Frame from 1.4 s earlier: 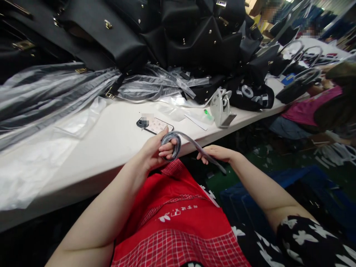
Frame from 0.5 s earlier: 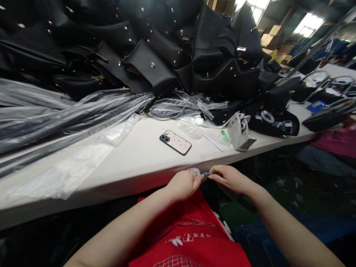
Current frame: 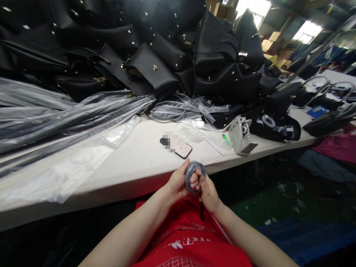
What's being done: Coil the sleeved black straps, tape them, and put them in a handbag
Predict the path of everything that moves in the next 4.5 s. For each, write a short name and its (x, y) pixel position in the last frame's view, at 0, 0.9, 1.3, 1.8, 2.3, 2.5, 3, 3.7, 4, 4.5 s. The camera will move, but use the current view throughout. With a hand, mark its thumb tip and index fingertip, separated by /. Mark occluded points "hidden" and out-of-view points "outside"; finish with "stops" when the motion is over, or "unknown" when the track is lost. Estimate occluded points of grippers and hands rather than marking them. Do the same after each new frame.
black strap in clear plastic sleeve: (195, 177) (201, 208) (199, 209) (197, 201) (198, 200) (199, 201) (200, 206) (198, 213) (198, 213) (197, 215)
white paper strip: hidden hidden hidden hidden (210, 141) (209, 143) (208, 138) (214, 131) (220, 132) (208, 215)
left hand: (189, 158)/(200, 174) (203, 194)/(206, 190) (199, 193)/(205, 198) (198, 188)/(203, 192) (198, 187)/(202, 192) (199, 188)/(203, 192) (201, 192)/(205, 196) (200, 195)/(205, 198) (199, 192)/(204, 198) (199, 191)/(206, 201)
right hand: (201, 176)/(192, 177) (201, 209)/(203, 208) (211, 151)/(211, 149) (214, 146)/(214, 147) (216, 144)/(215, 146) (216, 144)/(215, 144) (214, 141)/(213, 139) (211, 137)/(212, 136) (224, 137)/(223, 146) (206, 214)/(214, 221)

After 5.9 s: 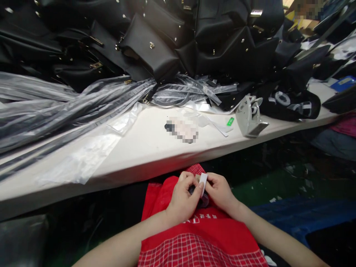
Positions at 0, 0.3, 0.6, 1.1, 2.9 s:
black strap in clear plastic sleeve: (201, 197) (202, 196) (201, 197) (202, 197) (216, 167)
white paper strip: (203, 182) (201, 180) (199, 183) (202, 186) (212, 171)
left hand: (202, 183)/(199, 191) (200, 181)/(198, 187) (200, 184)/(196, 179) (206, 187)/(200, 182) (214, 167)/(210, 165)
right hand: (201, 180)/(201, 187) (203, 178)/(203, 186) (202, 175)/(201, 183) (199, 188)/(203, 188) (256, 134)/(255, 140)

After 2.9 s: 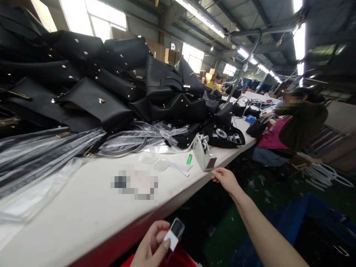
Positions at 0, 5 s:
right hand: (209, 171)/(211, 175) (127, 198)/(119, 208)

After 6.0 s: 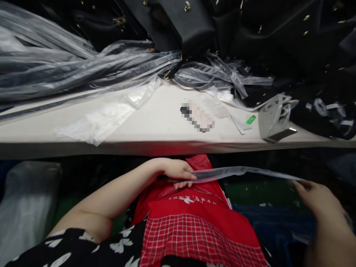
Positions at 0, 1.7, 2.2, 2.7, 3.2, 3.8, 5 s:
black strap in clear plastic sleeve: (239, 171) (239, 155) (202, 136) (222, 154) (232, 165) (215, 140) (209, 139)
left hand: (202, 180)/(192, 190) (233, 164)/(224, 177) (214, 143)/(214, 140) (231, 138)/(236, 147) (227, 160)/(215, 174) (223, 136)/(214, 136) (198, 108)/(209, 114)
right hand: (278, 169)/(280, 172) (253, 148)/(246, 153) unknown

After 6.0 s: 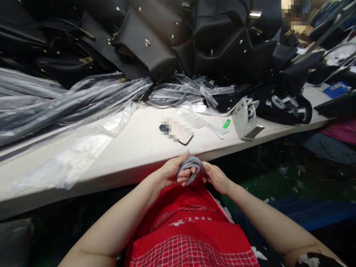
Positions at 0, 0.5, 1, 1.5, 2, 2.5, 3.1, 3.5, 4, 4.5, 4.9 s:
black strap in clear plastic sleeve: (189, 170) (201, 189) (191, 172) (193, 195) (197, 185) (196, 187) (194, 193) stops
left hand: (191, 152)/(197, 173) (197, 173)/(198, 166) (183, 163)/(189, 159) (197, 177)/(201, 183) stops
right hand: (202, 169)/(194, 172) (199, 186)/(201, 184) (196, 175)/(194, 175) (201, 177)/(201, 174) (213, 129)/(214, 127) (216, 131)/(217, 133) (216, 132)/(216, 133) (217, 131)/(216, 132) (217, 131)/(216, 132) (220, 131)/(218, 131) (221, 130)/(219, 129)

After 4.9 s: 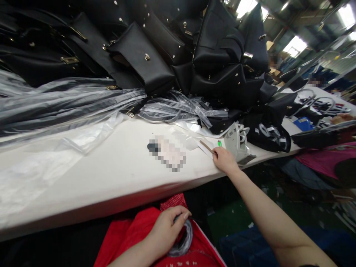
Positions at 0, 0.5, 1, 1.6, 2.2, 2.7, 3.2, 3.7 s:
black strap in clear plastic sleeve: (183, 237) (183, 241) (181, 245) (178, 252) (178, 258) (178, 257) (179, 252) (182, 251)
white paper strip: (207, 148) (213, 174) (194, 246) (190, 241) (186, 231) (184, 231) (186, 233) (189, 236)
left hand: (188, 213)/(191, 219) (188, 214)/(191, 220) (182, 208)/(191, 222) (183, 219)/(187, 227) (186, 246)/(183, 248) (183, 241)/(179, 243) (185, 245)/(180, 230) (190, 247)/(187, 238)
right hand: (215, 154)/(213, 152) (226, 193)/(212, 172) (206, 253)/(204, 249) (187, 238)/(191, 244) (186, 225)/(184, 242) (182, 228)/(182, 236) (184, 237)/(183, 238) (187, 239)/(185, 243)

